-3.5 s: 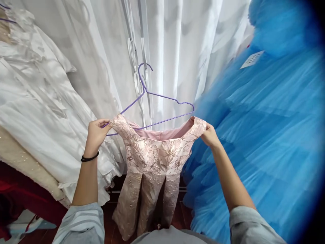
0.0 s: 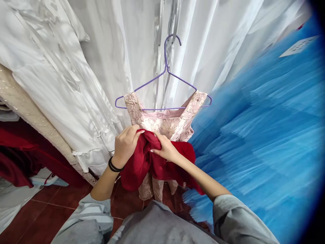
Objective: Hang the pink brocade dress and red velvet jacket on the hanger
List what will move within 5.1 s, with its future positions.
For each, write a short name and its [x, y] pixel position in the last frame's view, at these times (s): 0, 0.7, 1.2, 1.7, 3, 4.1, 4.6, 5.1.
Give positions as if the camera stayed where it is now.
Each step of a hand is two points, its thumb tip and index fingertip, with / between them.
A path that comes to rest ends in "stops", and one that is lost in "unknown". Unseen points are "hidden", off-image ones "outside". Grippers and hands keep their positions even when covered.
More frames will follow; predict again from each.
pink brocade dress: [165, 132] [165, 132] [165, 132] [165, 132] [165, 132] [171, 143] [172, 144] [172, 154]
red velvet jacket: [152, 161] [79, 126] [116, 92] [141, 119] [137, 118] [145, 113] [161, 105] [153, 113]
purple wire hanger: [167, 72] [167, 72] [167, 72] [166, 54] [165, 72] [167, 72] [164, 73] [163, 72]
left hand: [141, 131]/[140, 129] [28, 94]/[25, 98] [82, 59]/[94, 73] [150, 89]/[146, 89] [153, 93]/[149, 92] [194, 102]/[187, 103] [193, 97]/[191, 97] [186, 83]/[185, 92]
right hand: [152, 149]/[152, 133] [89, 58]/[86, 58] [127, 40]/[129, 49] [135, 64]/[140, 69] unknown

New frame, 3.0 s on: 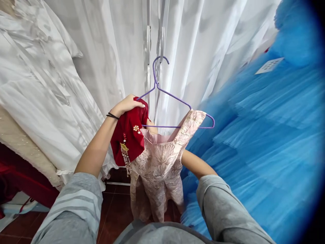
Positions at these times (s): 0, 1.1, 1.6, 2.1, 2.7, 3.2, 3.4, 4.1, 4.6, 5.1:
pink brocade dress: [156, 174] [164, 161] [167, 159] [170, 173] [167, 193] stops
red velvet jacket: [129, 132] [138, 126] [153, 118] [146, 127] [161, 140] [158, 135] [158, 134] [157, 135] [159, 139] [156, 133]
left hand: [145, 107]/[140, 106] [185, 115]/[179, 116] [184, 109]/[182, 109] [176, 97]/[176, 105] [164, 116]/[157, 124] [134, 107]/[133, 100] [134, 100]/[134, 101] [147, 115]/[150, 108] [152, 127]/[166, 124] [147, 150]/[138, 142]

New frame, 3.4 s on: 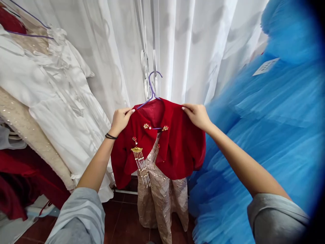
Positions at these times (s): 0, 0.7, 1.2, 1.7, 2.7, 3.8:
left hand: [135, 109]/[135, 111] [146, 122]/[149, 115] [152, 133]/[164, 129] [150, 155]/[140, 148] [162, 147]/[161, 153] [147, 141]/[148, 142]
right hand: [182, 108]/[178, 108] [167, 130]/[174, 120] [169, 144]/[175, 130] [168, 158]/[174, 151] [187, 162]/[185, 163] [175, 172]/[176, 173]

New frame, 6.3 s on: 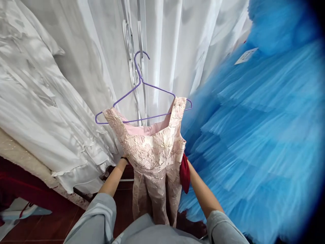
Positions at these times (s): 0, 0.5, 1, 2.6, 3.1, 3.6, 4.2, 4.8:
pink brocade dress: [154, 166] [154, 166] [154, 166] hidden [142, 198] [126, 171] [143, 158] [150, 153]

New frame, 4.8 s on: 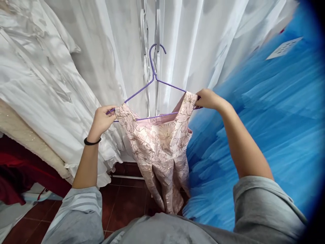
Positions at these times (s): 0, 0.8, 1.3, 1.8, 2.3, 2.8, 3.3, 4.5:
pink brocade dress: [161, 157] [152, 157] [149, 150] stops
red velvet jacket: hidden hidden hidden [154, 200] [151, 183] [163, 194] [136, 200] [126, 119]
left hand: [119, 114]/[121, 109] [121, 103]/[120, 101] unknown
right hand: [190, 106]/[194, 104] [182, 98]/[181, 94] unknown

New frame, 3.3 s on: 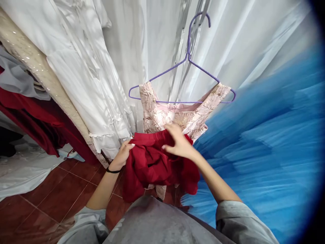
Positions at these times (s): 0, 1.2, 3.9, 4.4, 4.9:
pink brocade dress: [165, 122] [165, 122] [181, 143] [179, 142] hidden
red velvet jacket: [158, 164] [153, 100] [160, 109] [167, 109] [167, 106]
left hand: [135, 143]/[137, 141] [176, 113]/[162, 117] [233, 97]/[224, 104] [218, 96]/[213, 100] unknown
right hand: [165, 144]/[162, 127] [152, 44]/[164, 47] [234, 87]/[228, 90] [290, 72]/[278, 70] [197, 127]/[206, 131]

